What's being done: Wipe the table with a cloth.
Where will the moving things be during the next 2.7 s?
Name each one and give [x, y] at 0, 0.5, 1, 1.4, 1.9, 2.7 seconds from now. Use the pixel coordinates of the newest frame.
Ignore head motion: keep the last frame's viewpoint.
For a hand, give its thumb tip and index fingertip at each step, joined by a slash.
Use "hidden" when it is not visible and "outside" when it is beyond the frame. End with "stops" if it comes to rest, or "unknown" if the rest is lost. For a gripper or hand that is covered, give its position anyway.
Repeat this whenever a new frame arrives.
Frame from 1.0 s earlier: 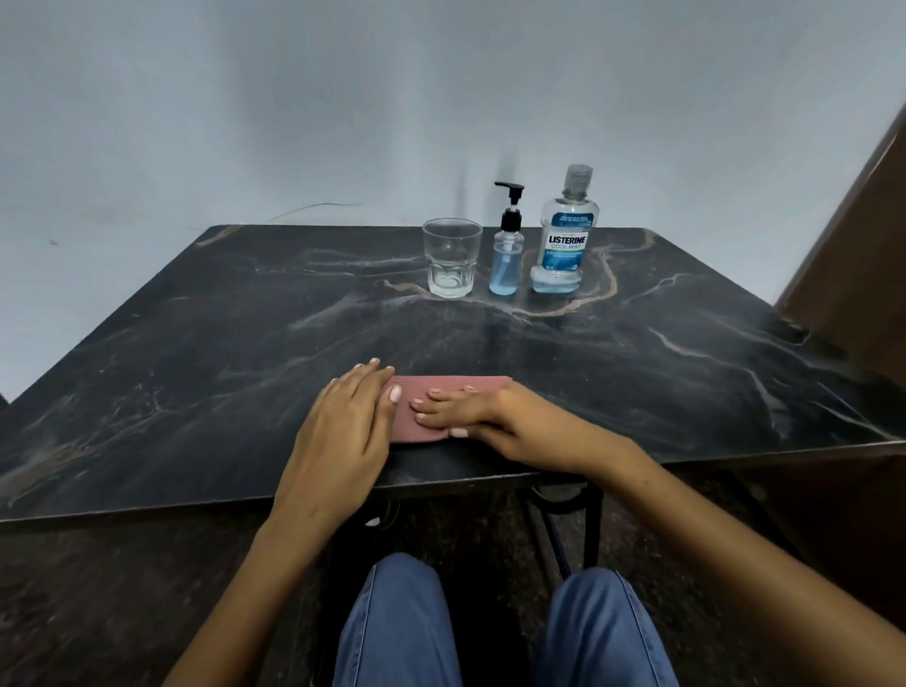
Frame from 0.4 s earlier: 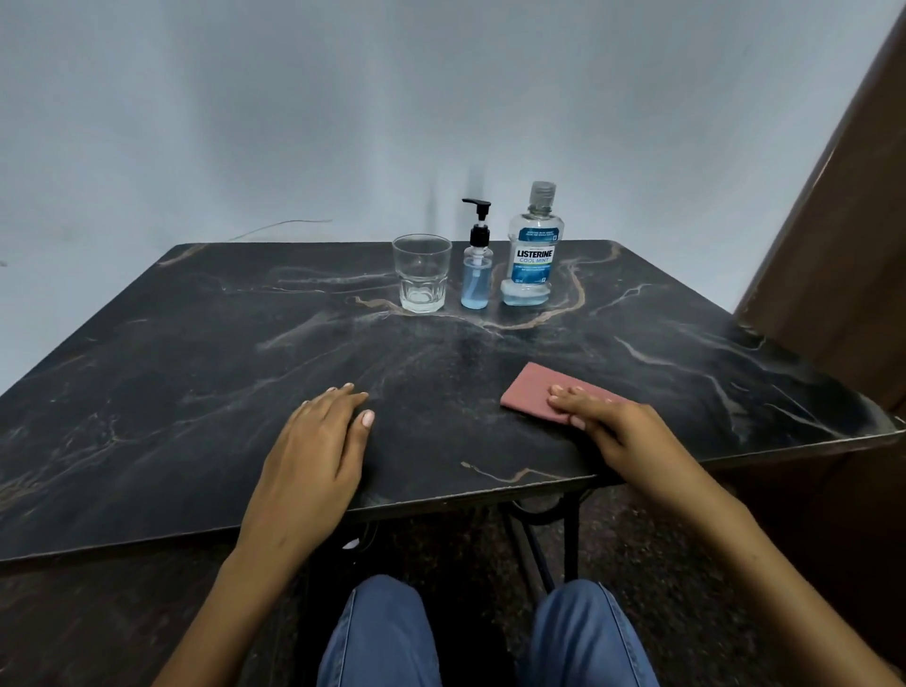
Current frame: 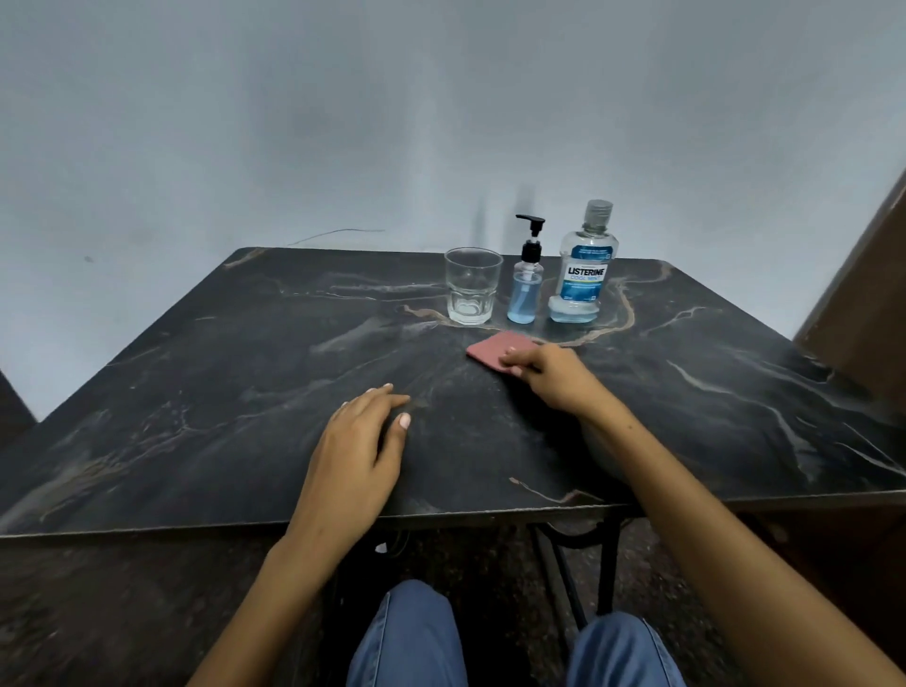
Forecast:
folded pink cloth: [510, 354] [453, 464] [454, 316] [394, 322] [405, 321] [414, 312]
left hand: [402, 415]/[409, 396] [363, 402]/[366, 381] [370, 330]/[368, 318] [387, 348]/[387, 329] [407, 347]/[389, 333] [414, 301]/[393, 259]
right hand: [511, 369]/[499, 355] [491, 465]/[462, 471] [463, 283]/[449, 284] [391, 332]/[394, 349] [407, 342]/[405, 318] [441, 324]/[438, 295]

